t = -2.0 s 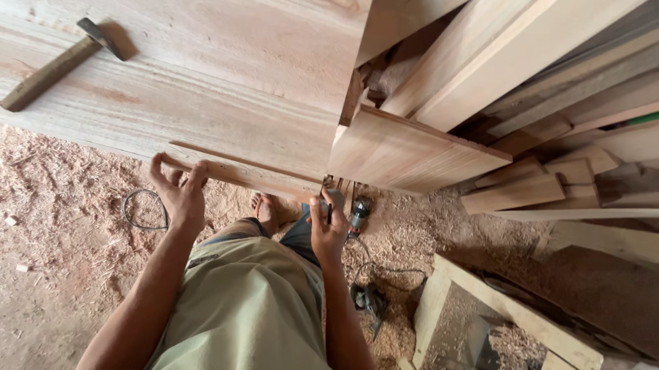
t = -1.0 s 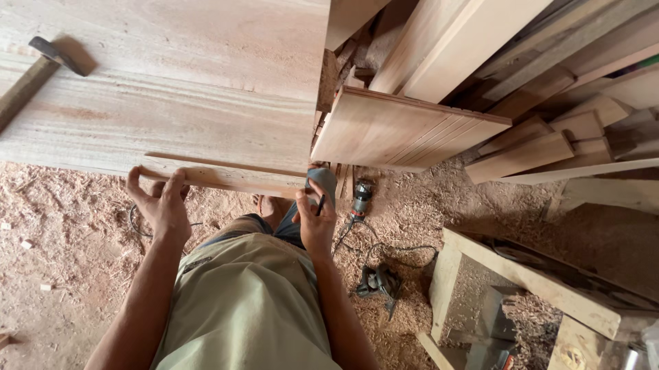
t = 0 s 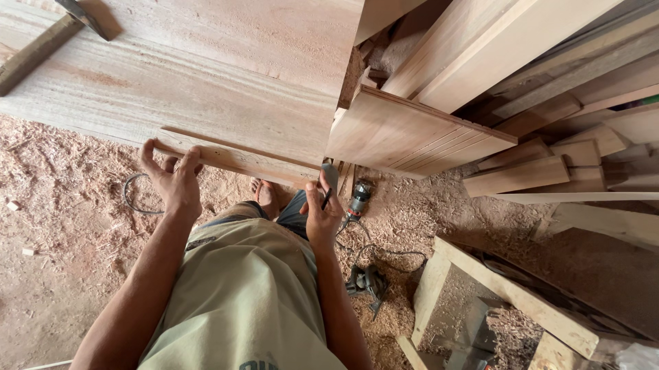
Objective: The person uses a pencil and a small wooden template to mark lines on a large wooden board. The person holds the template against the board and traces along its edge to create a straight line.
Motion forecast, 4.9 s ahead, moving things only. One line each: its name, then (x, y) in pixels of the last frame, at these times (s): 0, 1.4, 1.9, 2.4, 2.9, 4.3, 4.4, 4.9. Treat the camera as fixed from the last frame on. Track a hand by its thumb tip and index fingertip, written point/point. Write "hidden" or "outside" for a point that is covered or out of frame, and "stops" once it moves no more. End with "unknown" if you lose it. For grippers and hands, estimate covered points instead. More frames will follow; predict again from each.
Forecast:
left hand: (197, 154)/(150, 141) (196, 152)/(147, 141) (198, 152)/(148, 140) (198, 153)/(149, 142) (200, 152)/(151, 140) (199, 154)/(140, 156) (198, 155)/(155, 154) (215, 156)/(212, 153)

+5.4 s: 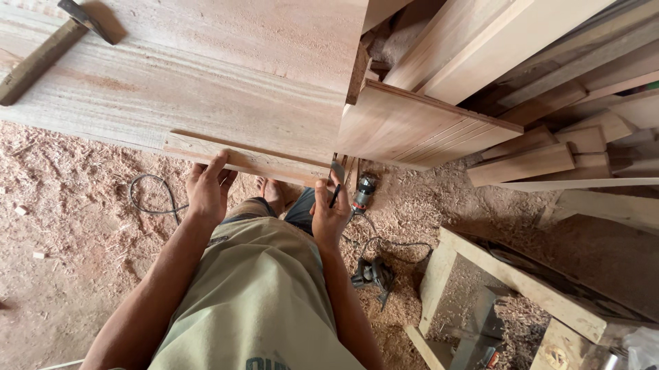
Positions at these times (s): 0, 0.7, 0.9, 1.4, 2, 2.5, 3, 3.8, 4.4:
dark pencil: (335, 195) (334, 196) (334, 196) (337, 194) (338, 193) (345, 193) (361, 188) (298, 145) (294, 147)
right hand: (320, 184)/(329, 171) (322, 185)/(331, 173) (320, 185)/(328, 172) (323, 184)/(333, 173) (323, 183)/(335, 172) (326, 185)/(334, 176) (348, 183)/(342, 183) (288, 141)/(283, 138) (277, 142)/(275, 141)

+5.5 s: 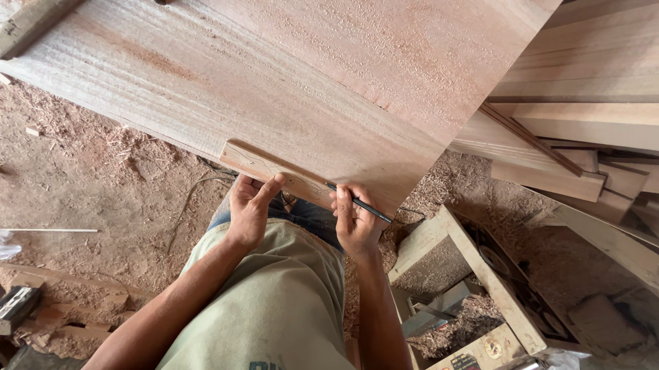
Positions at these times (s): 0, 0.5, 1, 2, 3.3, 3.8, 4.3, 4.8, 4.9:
dark pencil: (359, 202) (357, 205) (357, 204) (360, 204) (336, 195) (335, 195) (334, 194) (343, 199) (343, 199)
left hand: (276, 178)/(275, 169) (277, 180)/(274, 172) (278, 180)/(276, 169) (275, 178)/(273, 168) (275, 181)/(273, 172) (275, 181)/(274, 171) (276, 180)/(273, 170) (263, 177)/(261, 173) (248, 166)/(247, 165)
right hand: (342, 193)/(339, 187) (339, 193)/(337, 187) (339, 194)/(336, 188) (342, 194)/(339, 191) (316, 185)/(314, 177) (316, 186)/(313, 178) (317, 186)/(314, 179) (324, 189)/(322, 181) (324, 190)/(323, 182)

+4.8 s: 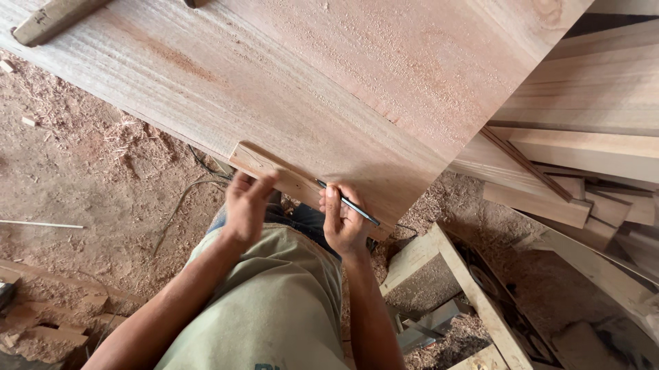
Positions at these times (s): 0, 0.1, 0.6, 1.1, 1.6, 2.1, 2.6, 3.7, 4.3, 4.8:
dark pencil: (348, 203) (348, 203) (334, 199) (326, 194) (324, 195) (325, 194) (331, 193) (307, 180) stops
left hand: (271, 177)/(269, 174) (257, 166)/(255, 165) (255, 169)/(251, 160) (255, 170)/(252, 158) (254, 171)/(251, 158) (255, 171)/(252, 157) (247, 165)/(247, 157) stops
right hand: (331, 193)/(329, 184) (330, 193)/(330, 186) (317, 191)/(314, 184) (308, 184)/(306, 177) (307, 186)/(305, 178) (307, 186)/(306, 178) (315, 186)/(311, 179) (287, 171)/(286, 163) stops

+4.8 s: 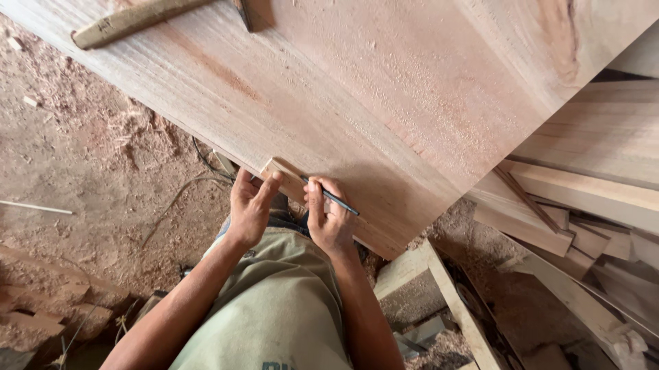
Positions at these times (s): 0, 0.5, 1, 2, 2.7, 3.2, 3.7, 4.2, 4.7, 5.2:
narrow wooden template strip: (329, 209) (328, 205) (332, 210) (329, 216) (326, 220) (324, 222) (319, 226) (325, 226) (324, 225) (323, 220)
dark pencil: (331, 195) (393, 228) (413, 283) (385, 283) (383, 289) (382, 291) (375, 284) stops
left hand: (275, 175)/(273, 163) (276, 173)/(275, 167) (273, 173)/(272, 166) (264, 169)/(266, 159) (260, 171)/(261, 161) (261, 176)/(261, 170) (258, 183)/(252, 175) (263, 180)/(259, 173) (261, 177)/(257, 166) (260, 172)/(257, 162)
right hand: (314, 185)/(312, 178) (381, 213)/(376, 200) (404, 264)/(414, 262) (385, 268)/(396, 258) (386, 272)/(396, 258) (380, 280)/(385, 264) (375, 279)/(380, 264) (377, 278)/(381, 265) (380, 278)/(390, 269) (380, 276)/(390, 263)

